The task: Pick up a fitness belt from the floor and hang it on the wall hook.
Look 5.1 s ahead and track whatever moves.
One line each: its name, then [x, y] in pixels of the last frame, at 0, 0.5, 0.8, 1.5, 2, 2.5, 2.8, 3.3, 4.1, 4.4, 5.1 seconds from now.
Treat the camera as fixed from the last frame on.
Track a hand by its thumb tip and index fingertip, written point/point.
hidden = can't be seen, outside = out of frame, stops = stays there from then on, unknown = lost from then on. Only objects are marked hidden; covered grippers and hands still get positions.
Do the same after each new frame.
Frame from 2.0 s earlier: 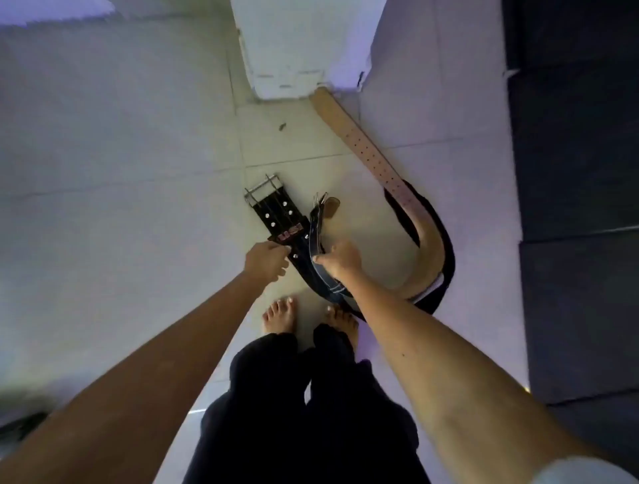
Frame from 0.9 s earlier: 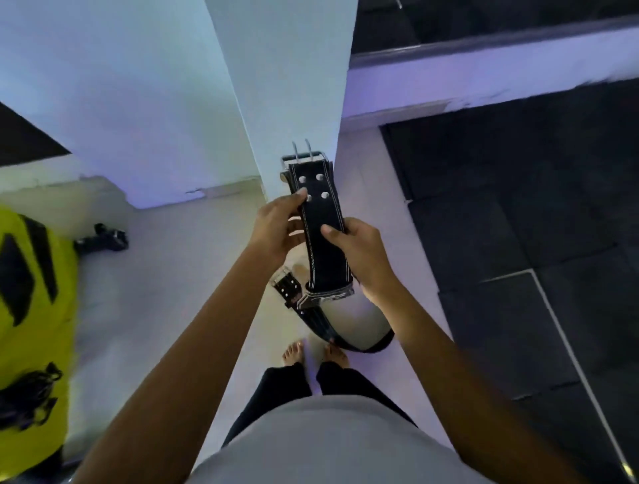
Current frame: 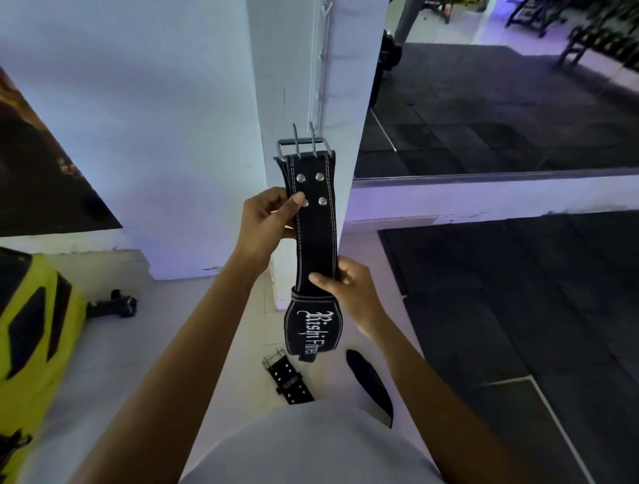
black Rishi Fitness leather belt: [315, 304] [317, 306] [318, 306] [305, 310] [292, 315] [325, 222] [341, 96] outside outside outside [329, 42]
left hand: [301, 196]/[303, 208] [323, 262]/[323, 247] [318, 273]/[318, 261] [306, 201]/[285, 172] [304, 183]/[285, 149] [332, 51]/outside outside outside outside outside [298, 192]/[295, 190]
right hand: [311, 280]/[313, 264] [329, 187]/[331, 193] [323, 185]/[329, 192] [306, 276]/[309, 270] [309, 182]/[329, 146] [344, 38]/outside outside outside outside outside [312, 199]/[316, 186]

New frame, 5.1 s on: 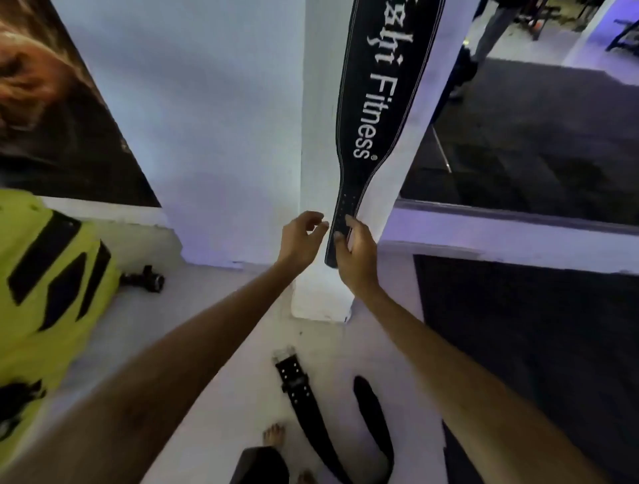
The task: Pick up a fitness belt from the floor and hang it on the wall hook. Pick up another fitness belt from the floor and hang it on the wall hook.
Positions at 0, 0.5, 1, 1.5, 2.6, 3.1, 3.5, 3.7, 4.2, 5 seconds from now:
black USI belt with red logo: [318, 434] [318, 434] [301, 385] [293, 387] [247, 276] [93, 342] [42, 381] [54, 354] [106, 293] [428, 273]
left hand: [325, 224]/[322, 220] [296, 327]/[296, 327] [279, 384]/[280, 387] [277, 380]/[278, 385] [283, 244]/[286, 258] [252, 219]/[252, 246] [268, 247]/[272, 258] [252, 221]/[258, 237] [287, 275]/[286, 260] [360, 249]/[358, 244]
right hand: [338, 235]/[346, 220] [319, 333]/[321, 328] [299, 380]/[305, 379] [286, 377]/[289, 378] [293, 233]/[299, 228] [261, 291]/[268, 272] [279, 263]/[283, 251] [276, 255]/[283, 243] [299, 232]/[309, 224] [363, 197]/[369, 184]

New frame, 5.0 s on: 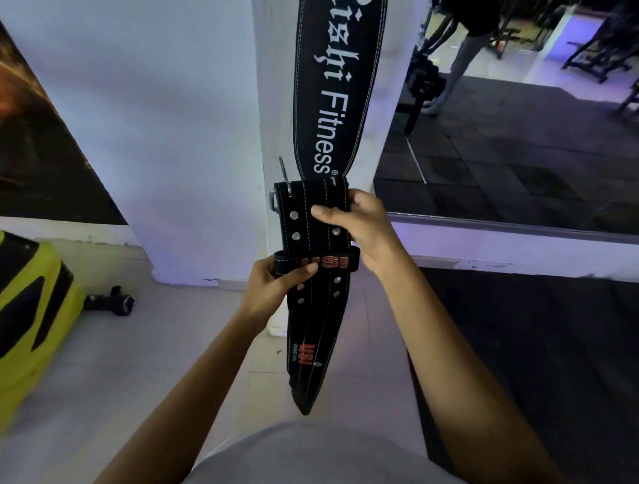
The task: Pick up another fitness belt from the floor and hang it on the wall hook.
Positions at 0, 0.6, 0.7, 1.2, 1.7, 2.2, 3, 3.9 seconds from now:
black USI belt with red logo: [315, 304] [312, 324] [313, 331] [314, 343] [296, 314] [308, 224] outside outside
left hand: [313, 266]/[313, 260] [299, 257]/[298, 249] [300, 258]/[297, 247] [272, 235]/[291, 253] [284, 230]/[289, 216] [289, 56]/[303, 87] unknown
right hand: [313, 212]/[321, 199] [309, 298]/[314, 264] [309, 286]/[311, 258] [324, 228]/[316, 250] [311, 226]/[315, 215] [348, 85]/[343, 83] unknown

